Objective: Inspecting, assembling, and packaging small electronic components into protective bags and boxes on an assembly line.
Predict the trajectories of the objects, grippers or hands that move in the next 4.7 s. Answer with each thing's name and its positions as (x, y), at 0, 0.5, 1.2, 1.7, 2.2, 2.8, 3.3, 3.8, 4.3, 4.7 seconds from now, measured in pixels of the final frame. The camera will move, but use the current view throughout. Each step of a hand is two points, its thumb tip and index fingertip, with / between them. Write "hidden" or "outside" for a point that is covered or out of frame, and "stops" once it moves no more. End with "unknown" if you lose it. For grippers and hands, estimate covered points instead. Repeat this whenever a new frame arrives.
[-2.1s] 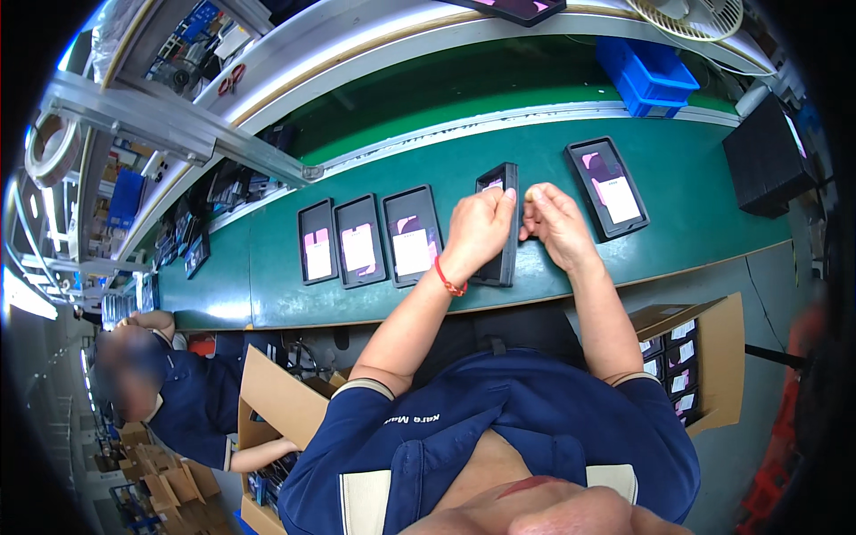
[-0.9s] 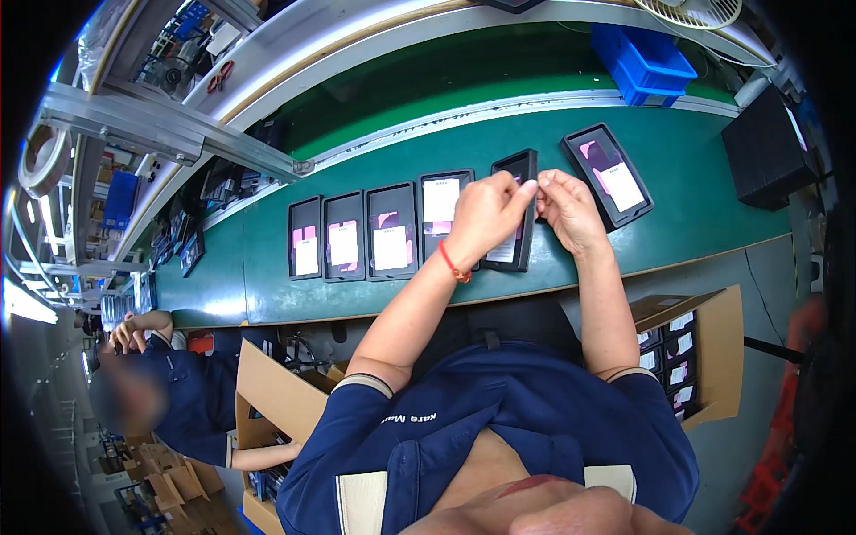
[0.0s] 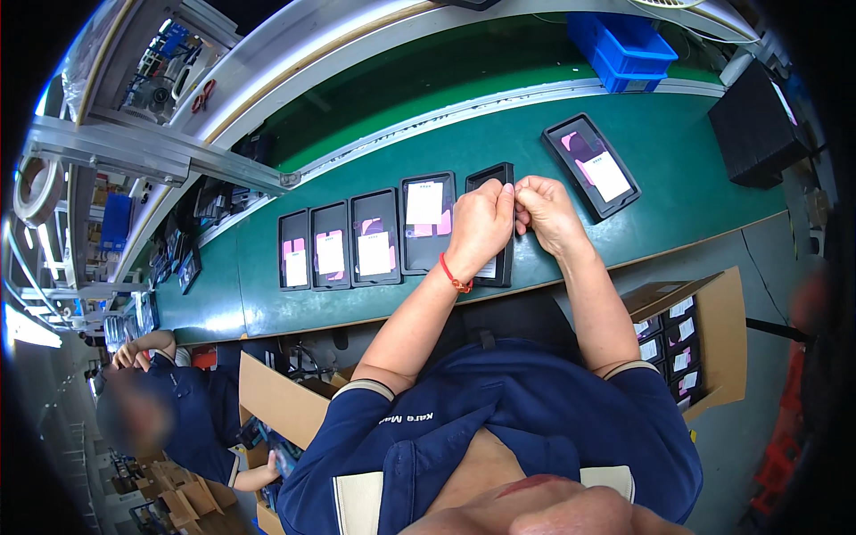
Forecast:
black plastic tray with pink insert: (490, 225) (496, 228) (487, 237) (492, 224) (506, 210) (507, 210) (490, 207) (419, 215) stops
black plastic tray with pink insert: (503, 227) (507, 231) (497, 240) (517, 214) (529, 210) (552, 202) (566, 195) (477, 192) stops
black plastic tray with pink insert: (591, 165) (591, 165) (591, 165) (591, 165) (591, 165) (591, 165) (591, 165) (616, 150) (581, 176) (561, 172)
left hand: (510, 183)/(501, 204) (515, 194)/(502, 211) (519, 172)/(508, 187) (498, 155)/(491, 174) (523, 143)/(515, 158) (516, 133)/(507, 146) (513, 194)/(486, 172) (461, 188)/(439, 170) (592, 161)/(593, 175) (582, 161)/(582, 174)
right hand: (513, 188)/(516, 199) (533, 160)/(529, 167) (520, 166)/(524, 176) (540, 166)/(542, 175) (551, 163)/(548, 178) (570, 165)/(574, 163) (571, 188)/(588, 158) (588, 154)/(609, 144) (598, 160)/(612, 175) (594, 155)/(610, 175)

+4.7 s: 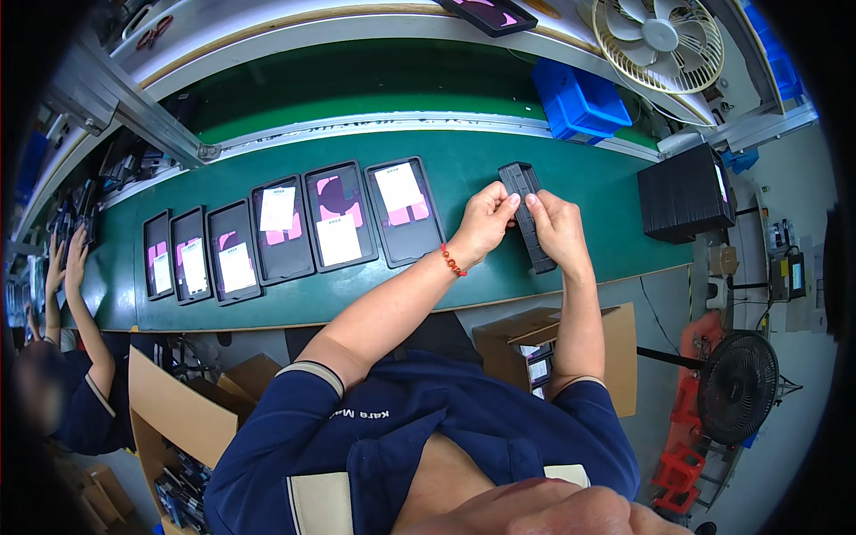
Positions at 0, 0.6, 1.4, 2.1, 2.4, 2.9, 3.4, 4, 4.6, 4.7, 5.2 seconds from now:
black plastic tray with pink insert: (191, 254) (191, 254) (191, 254) (191, 254) (191, 254) (191, 254) (191, 254) (191, 254) (191, 254) (191, 254) (170, 248)
black plastic tray with pink insert: (518, 218) (511, 218) (493, 196) (493, 208) (462, 187) (476, 193) (453, 190) (448, 205) (403, 217) (388, 223) (388, 223)
black plastic tray with pink insert: hidden hidden hidden hidden hidden hidden (470, 188) (467, 200) (490, 193) (486, 190) (490, 199)
black plastic tray with pink insert: hidden hidden hidden hidden (483, 184) (496, 192) (520, 205) (535, 210) stops
black plastic tray with pink insert: hidden hidden (510, 194) (512, 207) (532, 200) (565, 218) stops
black plastic tray with pink insert: (534, 217) (529, 216) (566, 209) (605, 216) stops
left hand: (516, 195)/(513, 207) (508, 189)/(503, 198) (490, 170)/(489, 182) (490, 174)/(490, 189) (454, 155)/(462, 169) (473, 163)/(474, 178) (446, 155)/(450, 171) (445, 165)/(452, 174) (409, 192)/(390, 167) (378, 195)/(349, 169) (175, 245)/(151, 256)
right hand: (532, 193)/(541, 213) (518, 193)/(531, 215) (550, 193)/(566, 206) (504, 179)/(514, 206) (526, 177)/(545, 201) (480, 172)/(496, 191) (504, 183)/(524, 201) (453, 168)/(464, 188) (469, 178)/(490, 183) (465, 189)/(485, 174) (389, 168)/(389, 126)

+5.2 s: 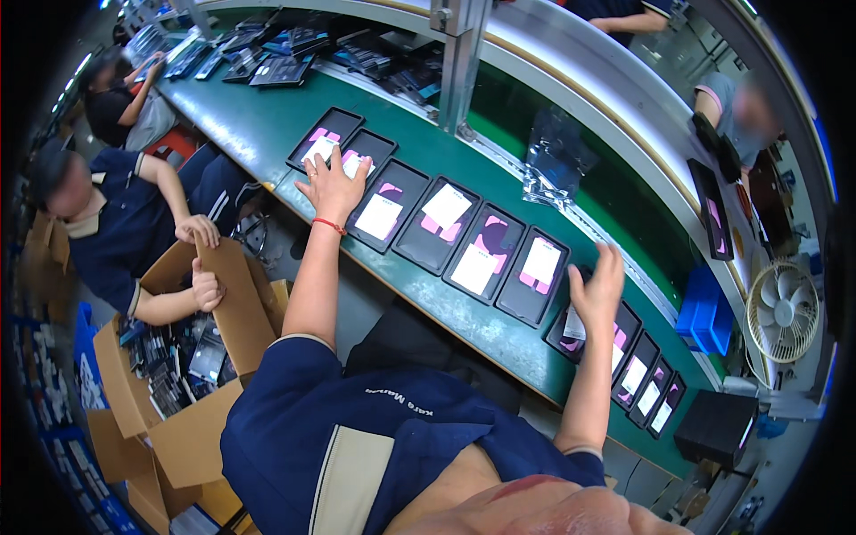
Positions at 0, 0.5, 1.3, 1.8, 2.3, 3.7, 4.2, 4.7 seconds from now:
black plastic tray with pink insert: (325, 140) (351, 137) (351, 137) (351, 137) (354, 134) (283, 154) hidden hidden
black plastic tray with pink insert: (361, 160) (380, 164) stops
black plastic tray with pink insert: (388, 205) (388, 205) (388, 205) (388, 205) (388, 205) (388, 205) (405, 207) (411, 206)
black plastic tray with pink insert: (437, 225) (437, 225) (437, 225) (437, 225) (437, 225) (437, 225) (455, 233) (456, 233)
silver anti-static bag with component: hidden hidden (562, 154) (353, 118) (352, 125) (284, 150) hidden hidden
silver anti-static bag with component: (552, 167) (555, 166) (636, 227) (465, 165) (385, 155) stops
silver anti-static bag with component: hidden hidden hidden hidden hidden (526, 155) (410, 200) (415, 201)
silver anti-static bag with component: hidden hidden hidden (544, 161) (544, 161) (571, 213) (461, 224) (460, 229)
left hand: (368, 163)/(333, 148) (490, 175)/(491, 151) (557, 192)/(576, 179) (346, 136)/(369, 120) (347, 171)/(355, 137) (512, 173)/(526, 156) (391, 250)/(412, 217) (406, 262)/(413, 220)
right hand: (577, 270)/(601, 244) (543, 200)/(555, 167) (638, 253)/(641, 242) (477, 188)/(480, 170) (337, 199)/(370, 168) (571, 227)/(577, 209) (411, 270)/(446, 230) (496, 171)/(520, 149)

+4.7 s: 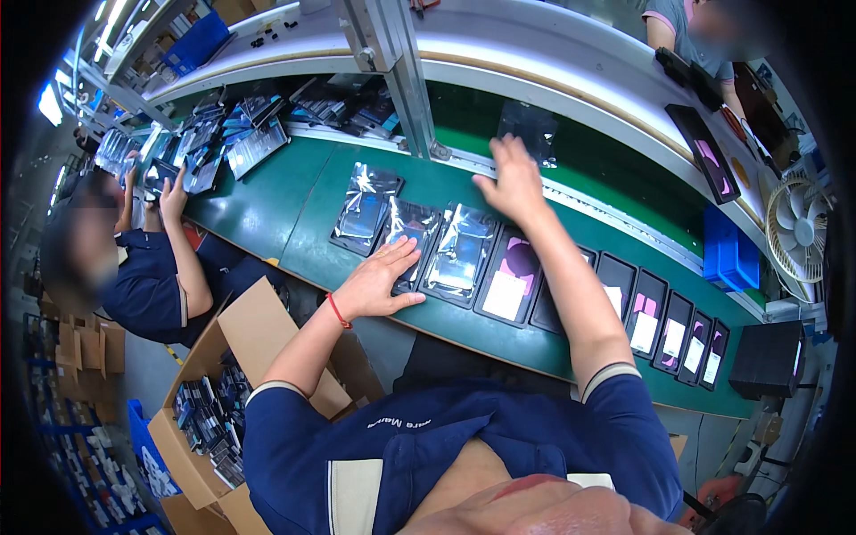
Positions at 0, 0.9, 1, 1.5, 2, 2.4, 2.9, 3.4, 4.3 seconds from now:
black plastic tray with pink insert: (405, 247) (351, 231) (346, 230) (321, 223) stops
black plastic tray with pink insert: (510, 276) (504, 280) (503, 281) (415, 247) stops
black plastic tray with pink insert: (555, 294) (555, 294) (555, 294) (555, 294) (555, 294) (560, 289) (472, 248) stops
black plastic tray with pink insert: (613, 290) (613, 290) (613, 290) (613, 290) (613, 290) (613, 290) (613, 290) (613, 290) (539, 266)
black plastic tray with pink insert: (695, 346) (695, 346) (695, 346) (695, 346) (694, 341) (690, 340) (656, 327) hidden hidden
silver anti-static bag with component: (408, 241) (357, 227) (351, 226) (323, 219) stops
silver anti-static bag with component: (524, 138) (508, 270) (506, 272) (416, 242) stops
silver anti-static bag with component: hidden (516, 156) (515, 156) (511, 157) (576, 254) (562, 278) (474, 241) stops
silver anti-static bag with component: hidden (533, 135) (533, 135) (533, 135) (533, 135) (533, 135) (533, 135) (518, 129) (542, 257)
left hand: (420, 296)/(415, 254) (525, 202)/(518, 138) (521, 199)/(516, 142) (511, 197)/(505, 144) (545, 273)/(573, 248) (567, 343)/(569, 281) (524, 263)/(510, 223) (525, 156)/(519, 126) (538, 328)/(545, 272)
right hand: (479, 179)/(496, 150) (462, 339)/(499, 277) (461, 338)/(498, 279) (562, 302)/(585, 274) (694, 329)/(715, 340) (692, 327)/(712, 339) (669, 306)/(678, 331) (616, 215)/(629, 211) (577, 135)/(587, 123)

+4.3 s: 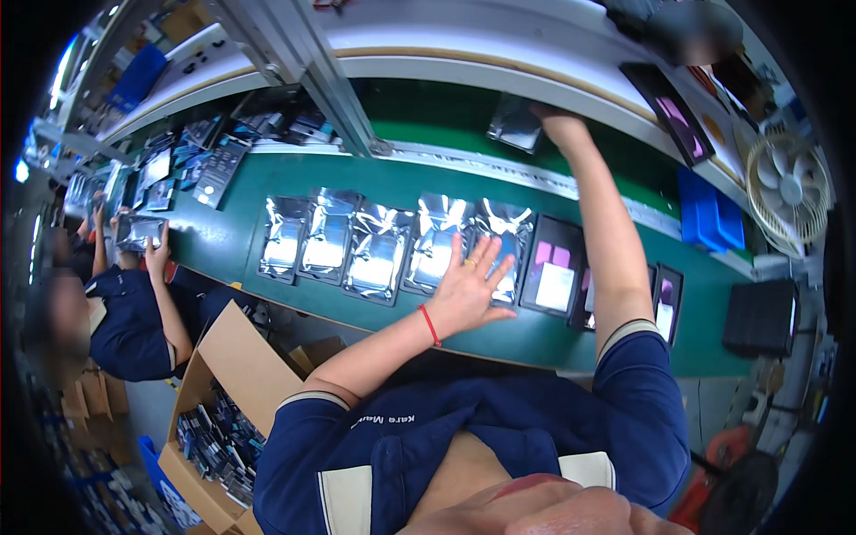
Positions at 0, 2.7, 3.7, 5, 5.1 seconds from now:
black plastic tray with pink insert: (502, 254) (441, 265) stops
black plastic tray with pink insert: (554, 267) (554, 267) hidden (624, 238) (633, 246)
silver anti-static bag with component: (503, 245) (442, 259) stops
silver anti-static bag with component: (518, 123) (516, 233) hidden (629, 234) (637, 243)
black and blue retail box: hidden hidden hidden (505, 239) (527, 251)
left hand: (511, 317)/(511, 258) (260, 416)/(255, 420) (286, 384)/(274, 387) (492, 246)/(490, 228) (514, 273)/(497, 244)
right hand: (531, 108)/(541, 95) (544, 259)/(548, 250) (534, 252)/(536, 252) (628, 251)/(627, 246) (637, 255)/(635, 252)

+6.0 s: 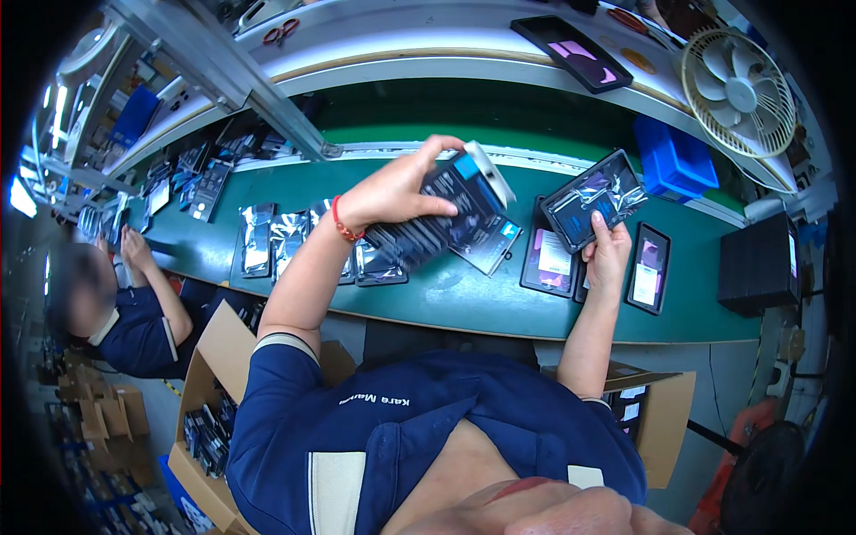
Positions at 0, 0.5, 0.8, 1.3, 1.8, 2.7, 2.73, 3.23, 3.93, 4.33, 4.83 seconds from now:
black plastic tray with pink insert: (594, 201) (578, 201) (562, 201) (508, 194) (516, 201) (499, 191) (499, 190) (507, 186) (499, 201) (482, 210) hidden
silver anti-static bag with component: (599, 199) (582, 202) (568, 202) (516, 197) (522, 205) (503, 194) (503, 194) (510, 188) (503, 203) (486, 214) hidden
black and blue retail box: (435, 207) (455, 227) (444, 251) (425, 263) (411, 254) (417, 259) (417, 260) (422, 257) (420, 254) (425, 258) (428, 245)
left hand: (456, 209)/(465, 147) (486, 255)/(477, 195) (478, 270)/(463, 199) (452, 276)/(423, 195) (441, 266)/(427, 188) (448, 272)/(428, 192) (448, 271)/(428, 192) (451, 272)/(431, 194) (451, 268)/(442, 195) (455, 272)/(428, 192) (448, 266)/(438, 197)
right hand: (596, 211)/(595, 210) (578, 214)/(576, 218) (561, 218)/(555, 218) (504, 215)/(501, 215) (509, 226)/(511, 230) (498, 207)/(501, 210) (497, 207)/(500, 210) (506, 199)/(503, 205) (480, 229)/(483, 219) (517, 195)/(527, 189) (455, 254)/(459, 238)

